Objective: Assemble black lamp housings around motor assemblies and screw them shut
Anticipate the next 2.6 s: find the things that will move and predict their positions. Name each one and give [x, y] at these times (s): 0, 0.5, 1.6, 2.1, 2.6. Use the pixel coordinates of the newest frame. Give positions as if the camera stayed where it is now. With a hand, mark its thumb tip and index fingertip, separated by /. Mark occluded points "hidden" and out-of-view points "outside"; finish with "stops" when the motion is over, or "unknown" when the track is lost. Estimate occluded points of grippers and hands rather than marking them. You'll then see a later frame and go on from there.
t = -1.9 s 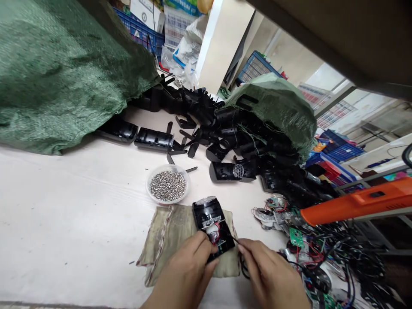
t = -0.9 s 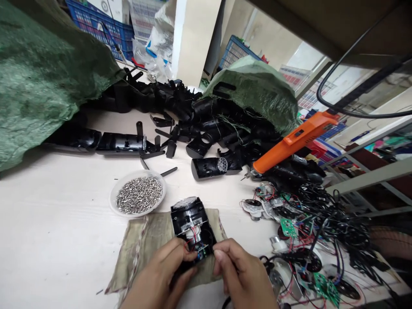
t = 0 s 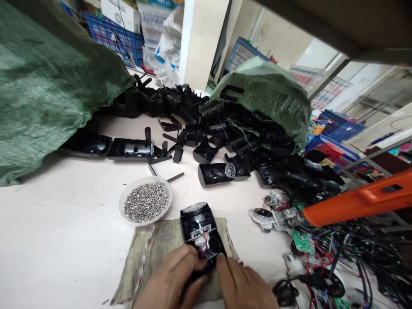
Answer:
black lamp housing half with motor assembly and cord: [202, 233] [196, 233] hidden hidden [199, 270]
black lamp housing cover half: [240, 167] [240, 167] [240, 167] [244, 168] [231, 170]
right hand: [229, 265]/[217, 264] [212, 250]/[206, 257] [239, 178]/[231, 175] [243, 168]/[247, 163] [253, 168]/[246, 154]

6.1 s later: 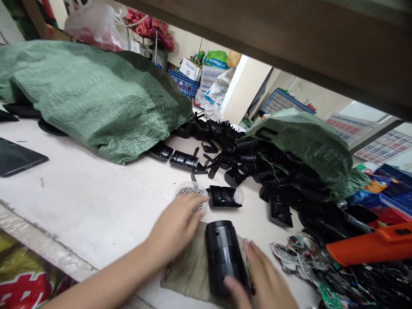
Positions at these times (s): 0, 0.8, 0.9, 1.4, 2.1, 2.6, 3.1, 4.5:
left hand: [206, 208]/[213, 199] [216, 225]/[217, 231] [218, 231]/[220, 236] [220, 232]/[217, 216] [200, 207]/[208, 203] [192, 194]/[189, 196] [195, 200]/[201, 197] [225, 266]/[197, 215]
right hand: [224, 273]/[235, 236] [237, 208]/[238, 215] [240, 222]/[242, 229] [237, 229]/[238, 235] [235, 216]/[224, 210] [200, 191]/[202, 192] [258, 244]/[254, 246] [247, 267]/[238, 255]

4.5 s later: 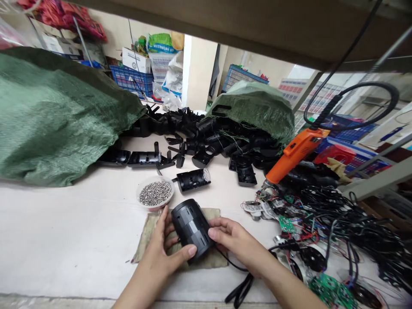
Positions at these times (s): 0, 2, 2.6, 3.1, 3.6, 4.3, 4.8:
black lamp housing half with motor assembly and cord: [192, 233] [197, 230] [209, 235] [214, 239] [212, 239] [207, 235] [191, 227]
black lamp housing cover half: [192, 227] [194, 241] [204, 244] [211, 244] [212, 242] [206, 232] [192, 224]
right hand: [207, 231]/[207, 225] [199, 227]/[199, 204] [236, 199]/[202, 206] [236, 210]/[212, 199] [216, 206]/[201, 213] [219, 195]/[207, 189] [291, 197]/[277, 188]

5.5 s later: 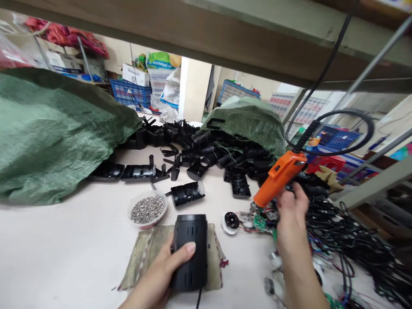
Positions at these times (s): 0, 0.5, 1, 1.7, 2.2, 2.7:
orange electric screwdriver: [278, 179] [250, 219] [146, 230] [212, 220] [213, 210] hidden
left hand: [192, 241]/[190, 232] [200, 256]/[188, 227] [199, 259]/[189, 226] [195, 246]/[190, 229] [196, 245]/[190, 226] [194, 240]/[186, 228]
right hand: [282, 193]/[289, 185] [315, 233]/[250, 194] [205, 218]/[195, 217] [280, 239]/[239, 213] [285, 247]/[227, 213] unknown

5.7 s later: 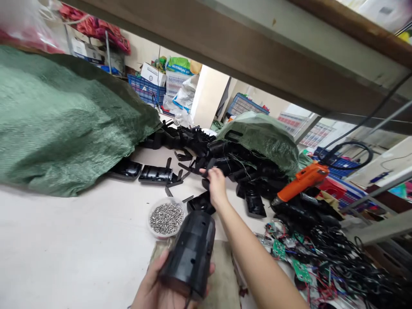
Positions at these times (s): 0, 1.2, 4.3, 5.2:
black lamp housing half with motor assembly and cord: [190, 256] [199, 254] [193, 257] [200, 256]
orange electric screwdriver: [301, 183] [301, 183] [302, 260] [281, 188]
black U-shaped mounting bracket: [205, 170] [227, 262] [208, 259] [217, 266]
left hand: [174, 248]/[201, 248] [198, 273]/[190, 224] [191, 299]/[187, 247] [201, 288]/[197, 238]
right hand: [205, 166]/[204, 165] [231, 249]/[213, 255] [287, 241]/[258, 213] [245, 203]/[225, 189]

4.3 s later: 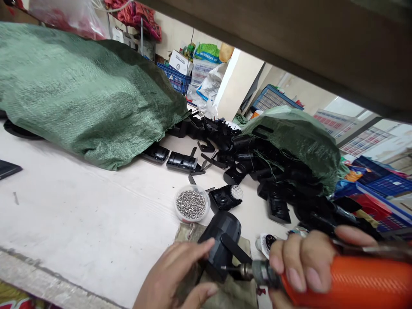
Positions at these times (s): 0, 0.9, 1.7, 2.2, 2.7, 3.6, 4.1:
black lamp housing half with motor assembly and cord: [220, 245] [222, 245] [219, 246] [220, 247] [227, 245] [248, 282] [223, 273]
black lamp housing cover half: [215, 242] [217, 241] [213, 243] [214, 243] [223, 239] [255, 287] [231, 279]
orange electric screwdriver: [354, 282] [331, 195] [369, 269] outside outside outside outside
black U-shaped mounting bracket: [237, 251] [241, 260] [240, 259] [240, 260] [246, 262] [238, 274] [206, 268]
left hand: [218, 284]/[216, 235] [224, 275]/[221, 228] [208, 225]/[213, 214] [206, 206]/[210, 211] [229, 278]/[255, 252] [232, 250]/[258, 241] [222, 280]/[218, 261]
right hand: [384, 262]/[325, 219] [312, 204]/[271, 185] unknown

